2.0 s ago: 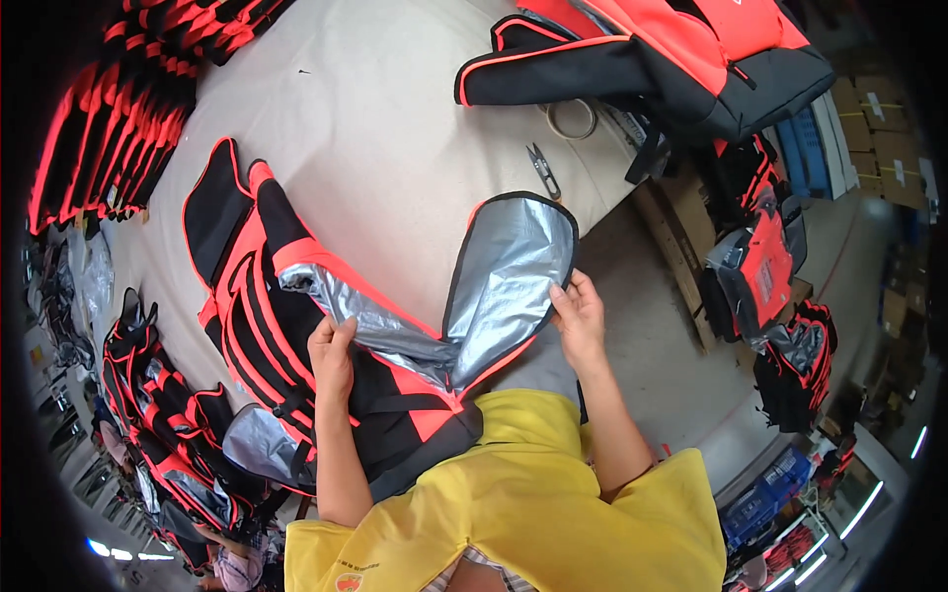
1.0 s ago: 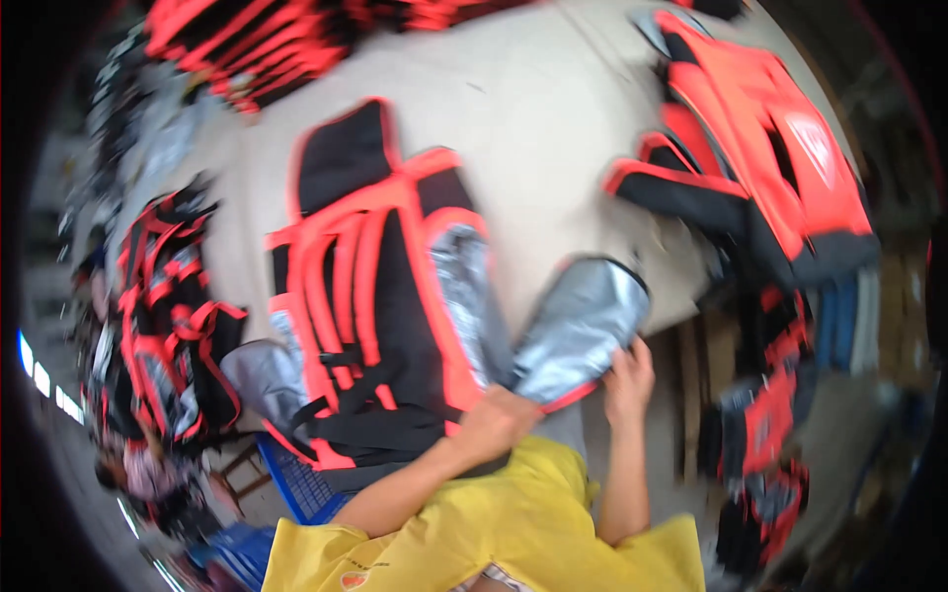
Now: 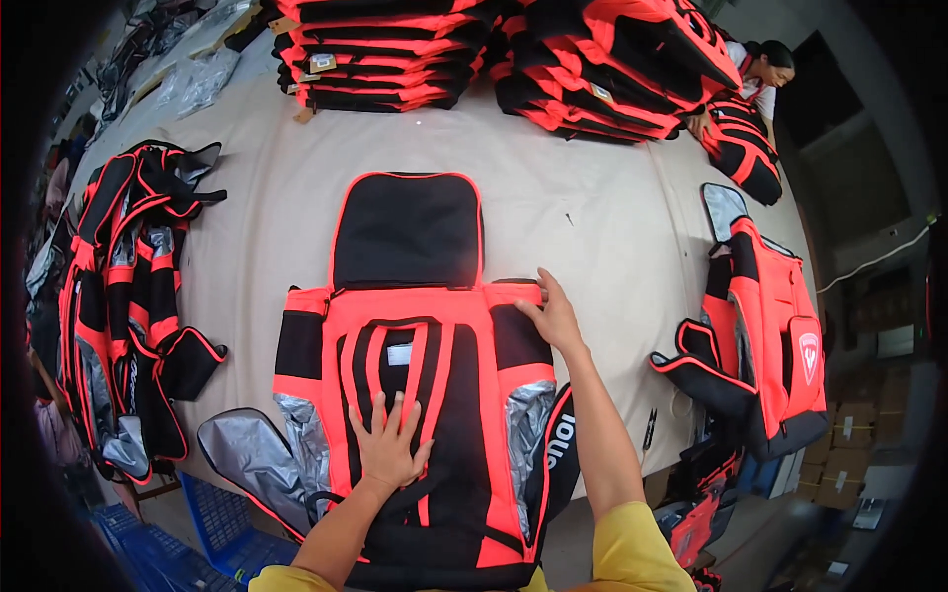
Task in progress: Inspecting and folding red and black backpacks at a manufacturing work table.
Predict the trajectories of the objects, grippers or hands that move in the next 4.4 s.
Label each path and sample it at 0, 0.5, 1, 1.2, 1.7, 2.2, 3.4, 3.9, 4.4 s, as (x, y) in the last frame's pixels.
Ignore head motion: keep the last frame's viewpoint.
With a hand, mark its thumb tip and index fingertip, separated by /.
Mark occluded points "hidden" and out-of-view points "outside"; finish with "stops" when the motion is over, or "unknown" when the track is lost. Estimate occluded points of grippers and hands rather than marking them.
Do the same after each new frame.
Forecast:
red and black backpack: (422, 414) (416, 418) (414, 425) (423, 439) (411, 446) (416, 497) (419, 422) (434, 418) (420, 411)
left hand: (429, 443)/(414, 406) (427, 446)/(419, 411) (425, 432)/(417, 397) (425, 427)/(417, 394) outside/(331, 566) (347, 556)/(324, 546) (342, 420)/(350, 413) (331, 401)/(334, 405) (350, 394)/(336, 401)
right hand: (523, 296)/(540, 275) (518, 271)/(528, 285) (634, 442)/(627, 434) (577, 514)/(574, 507) (526, 557)/(551, 522) (553, 523)/(560, 515) (543, 534)/(531, 524) (483, 534)/(472, 517) (517, 502)/(510, 476)

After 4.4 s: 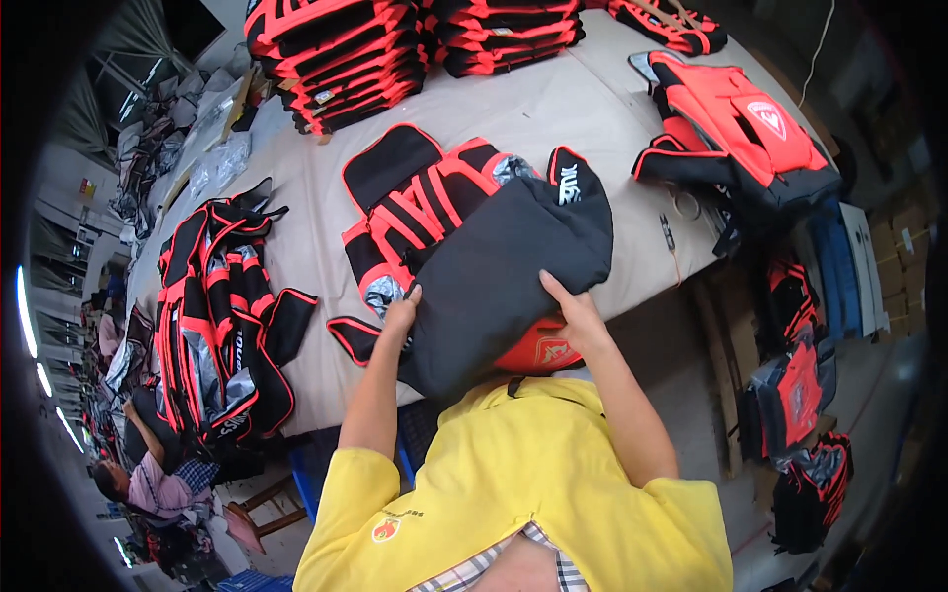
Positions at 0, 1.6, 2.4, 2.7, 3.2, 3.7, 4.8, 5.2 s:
red and black backpack: (474, 259) (452, 270) (462, 253) (457, 250) (410, 210) (405, 217) (432, 226) (446, 240)
left hand: (426, 284)/(420, 307) (409, 397)/(397, 379) (449, 326)/(409, 309) (429, 308)/(424, 306) (370, 219)/(323, 191) (347, 196)/(364, 201) (387, 282)/(392, 280) (403, 303)/(413, 301)
right hand: (552, 274)/(550, 275) (584, 270)/(602, 239) (547, 286)/(553, 270) (532, 272)/(530, 275) (454, 185)/(463, 136) (445, 139)/(450, 164) (506, 223)/(498, 229) (538, 243)/(530, 246)

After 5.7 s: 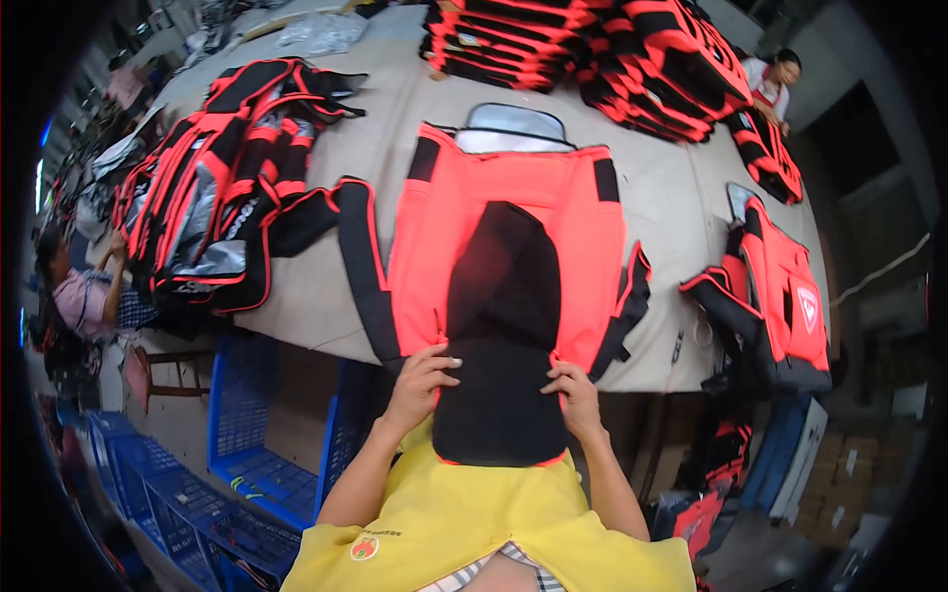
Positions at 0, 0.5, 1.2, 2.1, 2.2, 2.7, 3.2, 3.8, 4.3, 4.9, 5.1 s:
red and black backpack: (507, 266) (508, 271) (498, 259) (502, 271) (499, 272) (488, 249) (491, 237) (485, 249) (485, 242) (486, 234) (484, 231)
left hand: (442, 382)/(454, 381) (440, 384)/(450, 386) (452, 372)/(448, 377) (441, 395)/(459, 385) (443, 402)/(458, 387) (451, 379)/(447, 361) (446, 270)/(423, 277) (474, 245)/(466, 219) (457, 219)/(447, 201) (471, 191)/(457, 168) (480, 165)/(467, 153)
right hand: (559, 388)/(546, 387) (523, 278)/(525, 270) (497, 267)/(501, 265) (484, 416)/(499, 404) (487, 367)/(500, 356) (468, 329)/(470, 316) (532, 251)/(535, 244) (485, 200)/(497, 196) (458, 185)/(465, 186) (546, 156)/(550, 149) (531, 165)/(541, 163)

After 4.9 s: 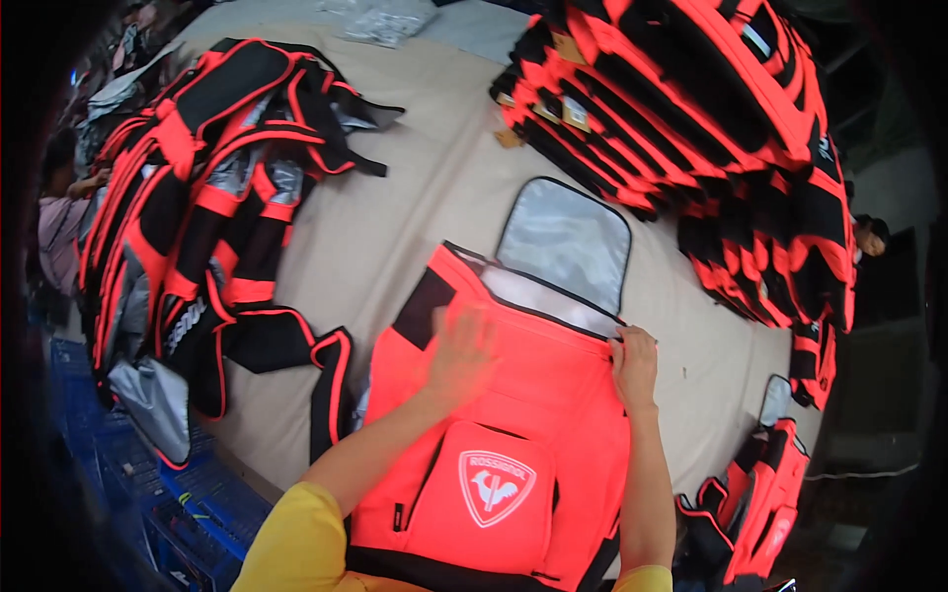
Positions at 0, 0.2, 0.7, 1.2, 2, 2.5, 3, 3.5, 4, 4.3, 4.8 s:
red and black backpack: (504, 422) (503, 421) (503, 448) (476, 458) (470, 454) (483, 456) (496, 458) (497, 470) (499, 485) stops
thread snips with orange cord: (646, 544) (646, 544) (646, 544) (646, 544) (646, 544) (646, 544) (646, 544) (636, 539) (679, 488) (589, 362) (680, 334)
left hand: (503, 359)/(495, 318) (527, 328)/(515, 298) (516, 466)/(483, 459) (481, 466)/(457, 466) (471, 450)/(451, 453) (483, 438)/(460, 444) (498, 283)/(489, 277) (485, 311)/(472, 317) (481, 340)/(479, 366) (482, 349)/(475, 372) (489, 351)/(482, 369)
right hand: (616, 342)/(624, 333) (592, 342)/(604, 342) (541, 471)/(567, 487) (500, 475)/(515, 484) (490, 465)/(502, 473) (512, 467)/(527, 480) (560, 476)/(575, 475) (632, 540)/(640, 545) (653, 486)/(668, 474) (574, 362)/(585, 345) (653, 318)/(659, 295)

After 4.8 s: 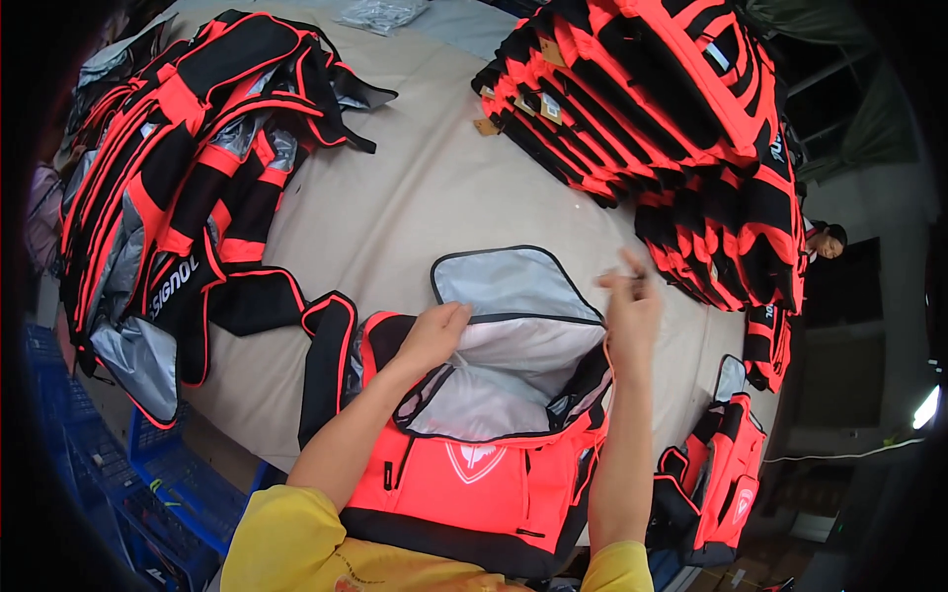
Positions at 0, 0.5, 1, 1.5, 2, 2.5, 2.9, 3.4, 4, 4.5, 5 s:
red and black backpack: (474, 441) (478, 439) (477, 440) (478, 442) (478, 439) (478, 440) (474, 438) (484, 424) (496, 447) (503, 452) (484, 428)
thread snips with orange cord: (638, 284) (489, 336) (488, 335) (488, 332) (487, 334) (553, 395) (693, 546) (603, 496) (626, 530) (626, 530) (613, 505)
left hand: (469, 309)/(461, 328) (472, 309)/(463, 331) (473, 309)/(465, 328) (474, 309)/(467, 329) (470, 307)/(466, 327) (474, 305)/(467, 322) (476, 304)/(469, 285) (330, 412)/(327, 388) (344, 519)/(348, 485) (506, 538)/(508, 527) (506, 517)/(482, 511)
right hand: (615, 276)/(619, 260) (499, 346)/(509, 331) (497, 345)/(506, 335) (498, 343)/(505, 329) (493, 341)/(503, 333) (560, 392)/(562, 384) (704, 532)/(705, 530) (597, 497)/(606, 494) (522, 552)/(572, 527) (522, 545)/(528, 537) (597, 495)/(610, 492)

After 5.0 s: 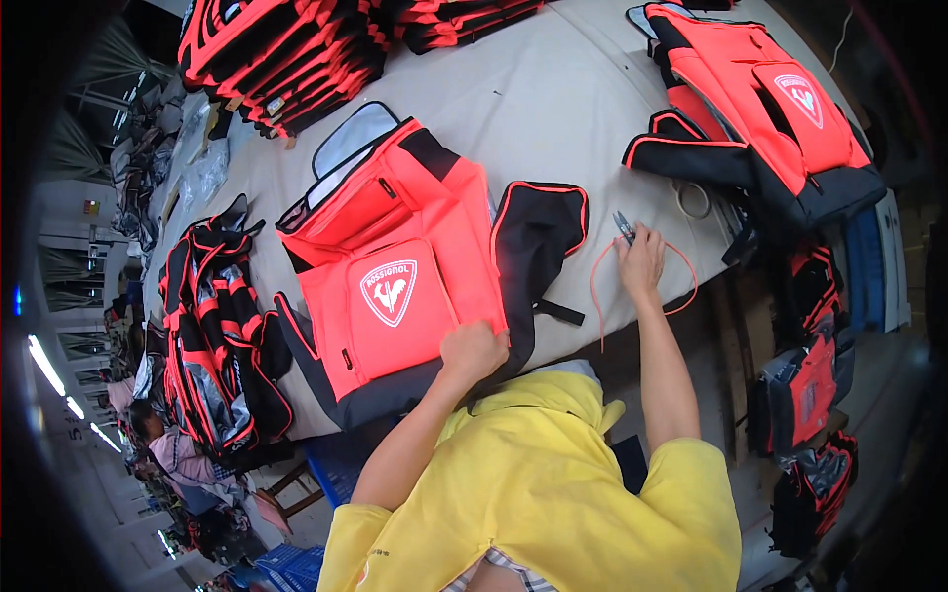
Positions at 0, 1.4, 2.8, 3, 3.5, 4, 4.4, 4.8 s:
red and black backpack: (403, 274) (399, 273) (398, 274) (397, 273) (399, 273) (394, 266) (384, 277) (374, 277)
thread snips with orange cord: (627, 231) (506, 332) (506, 330) (510, 328) (612, 271) (631, 260) stops
left hand: (508, 331)/(483, 342) (489, 345)/(487, 353) (491, 342)/(488, 355) (492, 342)/(488, 354) (492, 342)/(483, 353) (495, 341)/(487, 349) (496, 342)/(489, 350) (410, 403)/(394, 371)
right hand: (627, 239)/(639, 224) (513, 343)/(520, 334) (509, 340)/(515, 329) (512, 335)/(515, 328) (608, 274)/(610, 273) (542, 292)/(548, 260) (509, 312)/(509, 281) (516, 339)/(516, 295)

